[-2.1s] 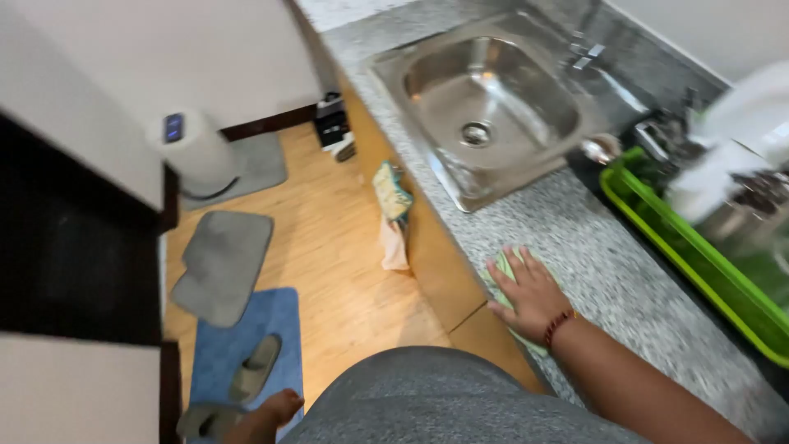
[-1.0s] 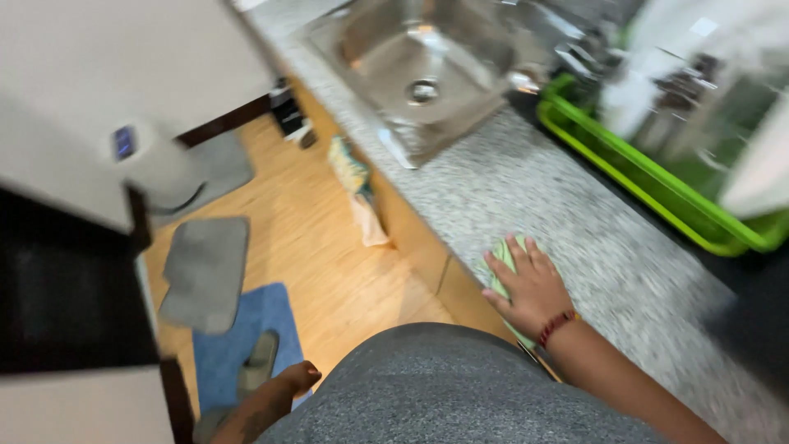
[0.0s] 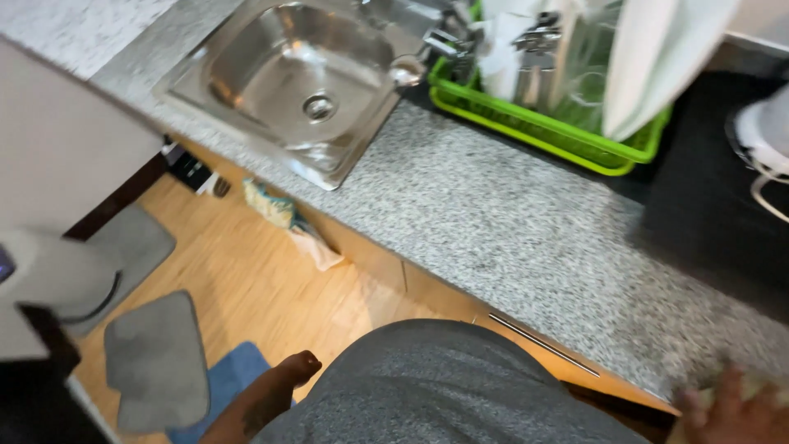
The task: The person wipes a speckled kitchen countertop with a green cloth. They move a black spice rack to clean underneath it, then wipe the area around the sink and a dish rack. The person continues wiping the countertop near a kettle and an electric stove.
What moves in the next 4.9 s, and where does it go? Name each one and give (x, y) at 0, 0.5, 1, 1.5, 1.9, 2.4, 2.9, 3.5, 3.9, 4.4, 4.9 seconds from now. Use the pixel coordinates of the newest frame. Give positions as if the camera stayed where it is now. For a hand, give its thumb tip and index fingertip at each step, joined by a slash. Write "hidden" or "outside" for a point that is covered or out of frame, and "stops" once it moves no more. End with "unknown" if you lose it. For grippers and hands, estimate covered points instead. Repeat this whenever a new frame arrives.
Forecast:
green cloth: (721, 397) (503, 285) (354, 237) (319, 207) (290, 186) (218, 142) (159, 106) (82, 81) (111, 59) (117, 66) outside
left hand: (319, 363)/(316, 364) (321, 399)/(317, 399) outside outside (223, 439)/(227, 441) outside (172, 400)/(175, 411) (125, 322)/(133, 333) (45, 291)/(53, 286) (37, 252)/(50, 247) unknown
right hand: (668, 386)/(723, 358) (486, 298)/(468, 261) (352, 258)/(327, 233) (318, 220)/(291, 197) (285, 198)/(264, 174) (220, 164)/(199, 141) (149, 125)/(134, 109) (68, 90)/(67, 67) (90, 37)/(105, 22) (101, 53)/(127, 40) outside

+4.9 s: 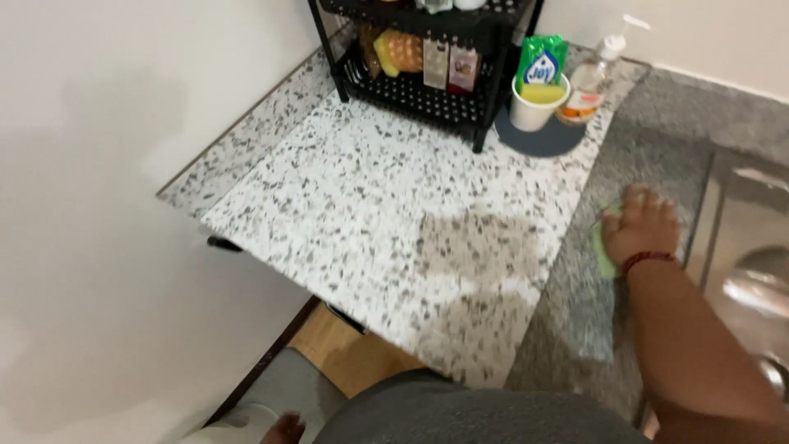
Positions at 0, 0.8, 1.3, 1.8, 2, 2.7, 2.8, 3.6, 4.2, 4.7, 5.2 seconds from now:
green cloth: (619, 237) (562, 173) (508, 266) (506, 341) (478, 330) (325, 249) (359, 263) (507, 257) (402, 219) (408, 227) (444, 215)
right hand: (607, 212)/(634, 187) (538, 161)/(566, 143) (498, 246)/(537, 234) (500, 320)/(548, 324) (469, 311)/(518, 307) (317, 258)/(318, 224) (350, 256)/(369, 230) (512, 235)/(545, 233) (387, 209)/(414, 193) (396, 219)/(410, 190) unknown

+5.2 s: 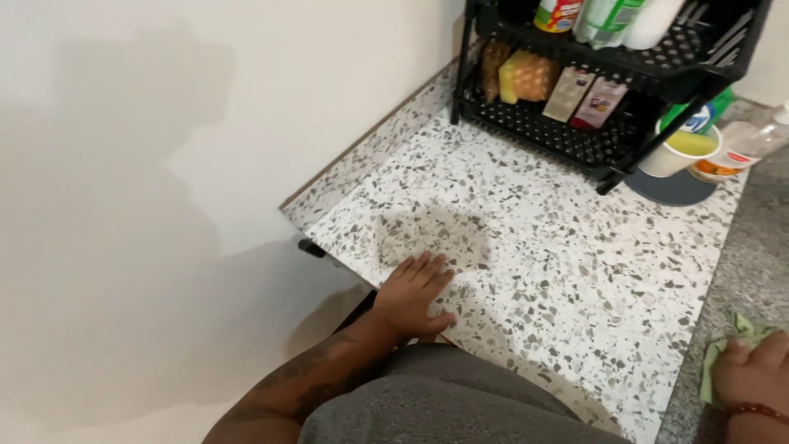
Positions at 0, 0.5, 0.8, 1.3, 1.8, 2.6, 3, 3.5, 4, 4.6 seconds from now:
green cloth: (573, 260) (631, 252) (487, 255) (495, 298) (585, 331) (429, 173) (365, 226) (400, 205) (498, 198) (559, 289)
left hand: (452, 317)/(451, 267) (452, 311)/(452, 270) (449, 308)/(449, 267) (501, 317)/(501, 268) (601, 389)/(625, 339) (452, 187)/(449, 164) (383, 219)/(377, 195) (427, 195)/(416, 173) (512, 234)/(524, 179) (584, 296)/(582, 296)

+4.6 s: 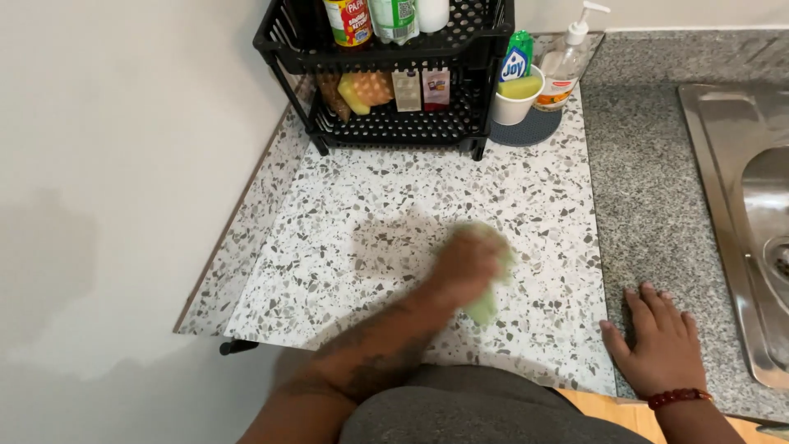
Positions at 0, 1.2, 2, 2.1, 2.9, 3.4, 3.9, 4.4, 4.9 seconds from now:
green cloth: (478, 266) (437, 289) (361, 231) (339, 230) (339, 298) (476, 269) (385, 208) (296, 278) (451, 280)
left hand: (501, 263)/(500, 264) (460, 303)/(463, 304) (382, 235)/(389, 221) (364, 247)/(361, 216) (383, 308)/(359, 278) (510, 299)/(503, 241) (400, 207)/(398, 196) (327, 271)/(298, 244) (486, 335)/(474, 298)

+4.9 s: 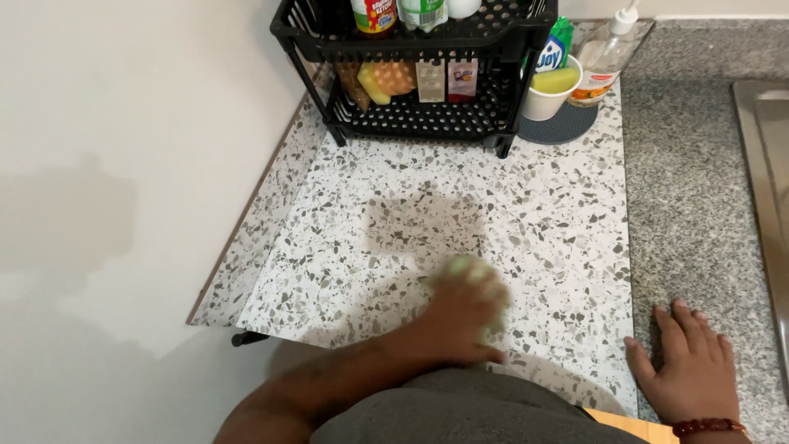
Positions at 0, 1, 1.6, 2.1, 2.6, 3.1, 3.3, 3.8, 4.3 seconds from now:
green cloth: (471, 296) (326, 219) (354, 305) (505, 255) (334, 209) (327, 211) stops
green and white vinegar pouch: (423, 14) (423, 14) (423, 14) (423, 14) (423, 14) (423, 14) outside outside outside
left hand: (508, 362)/(495, 314) (362, 209)/(330, 186) (398, 315)/(369, 278) (552, 282)/(530, 225) (364, 201)/(343, 185) (353, 200)/(324, 179) stops
right hand: (626, 337)/(657, 309) (629, 339)/(659, 307) (628, 339)/(660, 306) (628, 340)/(660, 308) (626, 307)/(658, 281) outside outside outside outside

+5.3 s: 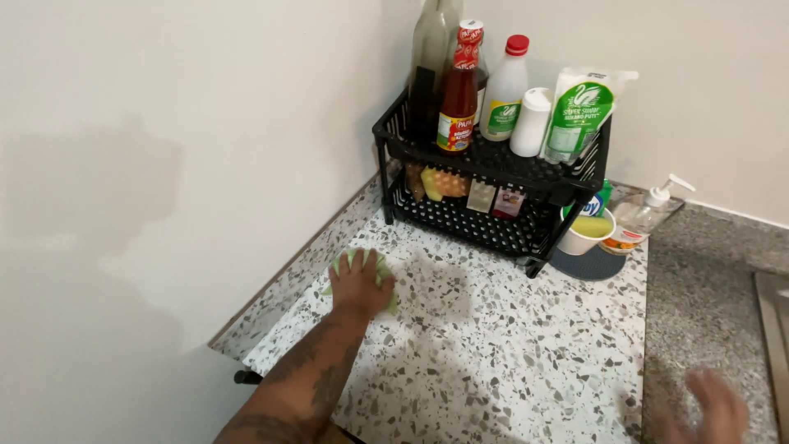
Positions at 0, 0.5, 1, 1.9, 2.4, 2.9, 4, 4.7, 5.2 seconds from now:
green cloth: (361, 277) (483, 340) (391, 313) outside (486, 437) (477, 364) outside outside outside
left hand: (393, 273)/(373, 250) (523, 374)/(504, 325) (403, 319)/(405, 309) (524, 443)/(543, 431) (376, 363)/(379, 344) (377, 363)/(377, 340) (382, 369)/(379, 347) (379, 372)/(379, 348) (375, 384)/(377, 349)
right hand: (655, 409)/(675, 371) outside outside outside (462, 436)/(480, 378) (476, 352)/(481, 319) outside outside/(473, 417) outside

